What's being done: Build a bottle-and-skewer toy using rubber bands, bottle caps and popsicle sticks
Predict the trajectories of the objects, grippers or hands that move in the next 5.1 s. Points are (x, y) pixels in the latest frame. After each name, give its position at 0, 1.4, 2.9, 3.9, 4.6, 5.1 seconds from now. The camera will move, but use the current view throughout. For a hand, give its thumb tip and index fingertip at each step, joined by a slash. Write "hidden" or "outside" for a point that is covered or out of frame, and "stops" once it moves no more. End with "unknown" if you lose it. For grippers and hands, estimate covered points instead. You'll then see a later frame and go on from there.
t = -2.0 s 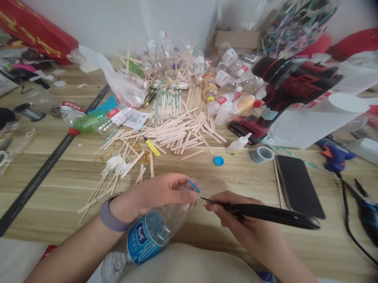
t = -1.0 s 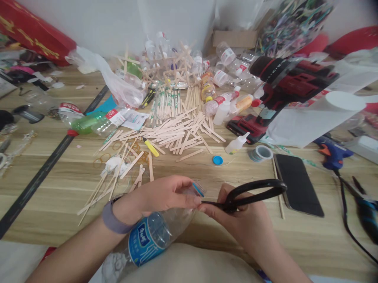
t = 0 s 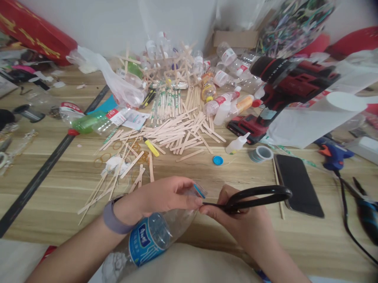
clear plastic bottle with blue label: (150, 236) (152, 237) (154, 243) (153, 238) (144, 246) (146, 245)
large black scissors: (237, 204) (244, 205) (235, 202) (231, 201) (235, 236) (252, 221)
thin blue bottle neck ring: (199, 190) (199, 187) (198, 183) (196, 185) (195, 199) (194, 196)
left hand: (213, 205)/(207, 204) (208, 199)/(202, 198) (208, 189)/(194, 193) (206, 190)/(198, 197) (205, 207)/(193, 211) (202, 202)/(192, 211)
right hand: (199, 205)/(224, 215) (204, 203)/(211, 206) (205, 200)/(209, 201) (204, 192)/(200, 195) (212, 208)/(195, 205) (214, 196)/(212, 199)

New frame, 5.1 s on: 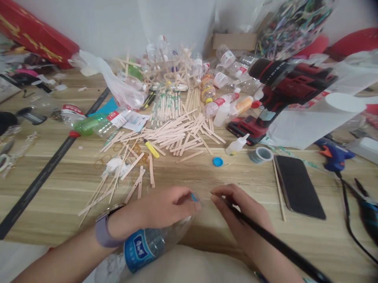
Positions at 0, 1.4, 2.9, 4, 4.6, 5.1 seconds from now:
clear plastic bottle with blue label: (145, 247) (148, 232) hidden (157, 240) (158, 235) (158, 229)
large black scissors: (251, 222) (259, 263) (229, 233) (203, 229) (204, 222) (212, 217)
thin blue bottle neck ring: (193, 197) (177, 180) (188, 195) (185, 185) (184, 180) (184, 178)
left hand: (201, 203)/(192, 212) (179, 180)/(180, 190) (200, 202)/(189, 203) (193, 188)/(190, 192) (191, 181)/(189, 191) (188, 179)/(188, 190)
right hand: (213, 197)/(211, 200) (184, 229)/(176, 217) (210, 205)/(197, 205) (202, 197)/(190, 175) (201, 194)/(188, 173) (199, 190)/(189, 177)

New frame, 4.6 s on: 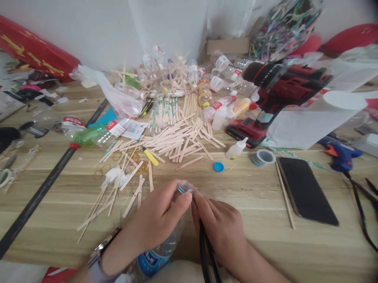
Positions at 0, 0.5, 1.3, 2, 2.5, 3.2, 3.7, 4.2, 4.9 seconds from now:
clear plastic bottle with blue label: (156, 253) (156, 247) (158, 247) (162, 241) (163, 247) (162, 248) (162, 249) (161, 251) (156, 254)
large black scissors: (204, 237) (213, 231) (215, 225) (201, 223) (208, 227) (212, 227) (218, 228) (213, 227) (212, 229)
thin blue bottle neck ring: (183, 190) (182, 188) (185, 187) (183, 181) (184, 182) (185, 183) (183, 183) (184, 185) (185, 187)
left hand: (190, 192)/(189, 202) (187, 189)/(188, 200) (191, 187)/(189, 197) (186, 181)/(192, 188) (188, 184)/(191, 190) (188, 181)/(193, 186) (188, 182)/(191, 189) (190, 184)/(193, 188) (195, 187)/(193, 193)
right hand: (200, 206)/(187, 183) (199, 201)/(188, 186) (209, 203)/(192, 185) (194, 194)/(187, 169) (194, 195)/(187, 178) (196, 197)/(189, 177) (197, 193)/(190, 174) (200, 199)/(190, 174) (201, 205)/(189, 180)

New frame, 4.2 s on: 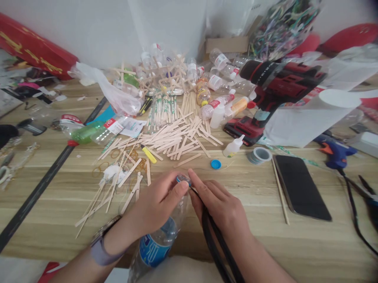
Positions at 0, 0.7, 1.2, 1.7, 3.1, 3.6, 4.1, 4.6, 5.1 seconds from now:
clear plastic bottle with blue label: (157, 244) (153, 246) (150, 249) (148, 248) (146, 250) (140, 254) (137, 256) (138, 257) (135, 259)
large black scissors: (209, 221) (207, 223) (211, 228) (210, 229) (208, 233) (213, 235) (212, 238) stops
thin blue bottle neck ring: (181, 181) (181, 183) (180, 186) (180, 187) (179, 191) (181, 198) (182, 204) (181, 202) (180, 205)
left hand: (187, 180)/(190, 184) (191, 183)/(190, 189) (189, 185)/(189, 197) (193, 188)/(192, 193) (191, 193)/(190, 200) (186, 190)/(188, 206) (190, 197)/(193, 209) stops
right hand: (196, 194)/(187, 170) (198, 200)/(186, 176) (196, 199)/(189, 172) (198, 201)/(184, 180) (199, 208)/(182, 182) (196, 208)/(185, 182) (199, 211)/(180, 189) (200, 209)/(183, 184) (192, 211)/(179, 189)

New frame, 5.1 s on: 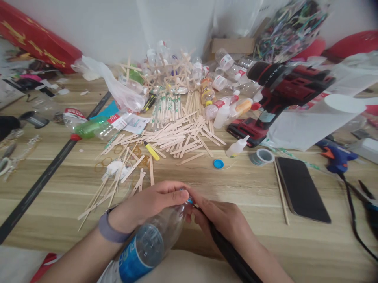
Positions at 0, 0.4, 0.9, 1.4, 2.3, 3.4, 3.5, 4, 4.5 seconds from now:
clear plastic bottle with blue label: (142, 251) (146, 248) (141, 253) (143, 252) (142, 242) (177, 180) (184, 179) (188, 196) (182, 198)
large black scissors: (218, 235) (218, 238) (222, 236) (218, 235) (229, 201) (254, 192) stops
thin blue bottle neck ring: (189, 200) (185, 196) (189, 203) (189, 203) (215, 186) (228, 192) stops
left hand: (196, 194)/(198, 205) (199, 204)/(193, 202) (195, 196)/(196, 205) (193, 195)/(198, 208) (182, 175)/(186, 183) (178, 117)/(180, 126) (181, 123)/(186, 132) (175, 169)/(192, 165) (166, 168)/(180, 158)
right hand: (195, 208)/(184, 186) (202, 210)/(185, 191) (205, 212)/(186, 188) (200, 211)/(182, 191) (226, 188)/(213, 168) (175, 214)/(176, 175) (179, 204)/(181, 177) (206, 223)/(178, 219) (203, 208)/(171, 235)

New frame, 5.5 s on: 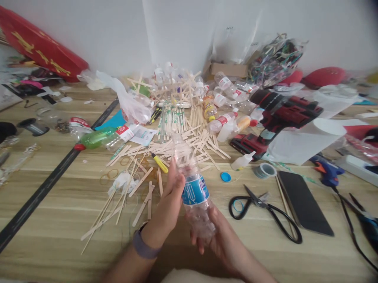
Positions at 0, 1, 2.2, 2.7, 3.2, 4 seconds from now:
clear plastic bottle with blue label: (194, 189) (203, 198) (187, 197) (185, 198) (189, 200) (190, 196)
large black scissors: (261, 206) (261, 206) (256, 204) (256, 205) (298, 213) (242, 215)
left hand: (182, 173)/(177, 158) (191, 187)/(193, 164) (183, 178)/(182, 166) (183, 180)/(182, 167) (192, 184)/(184, 165) (191, 177)/(181, 162)
right hand: (209, 208)/(191, 200) (210, 202)/(189, 228) (272, 208)/(258, 204) (279, 217)/(262, 206) (279, 210)/(268, 212) (229, 201)/(216, 193)

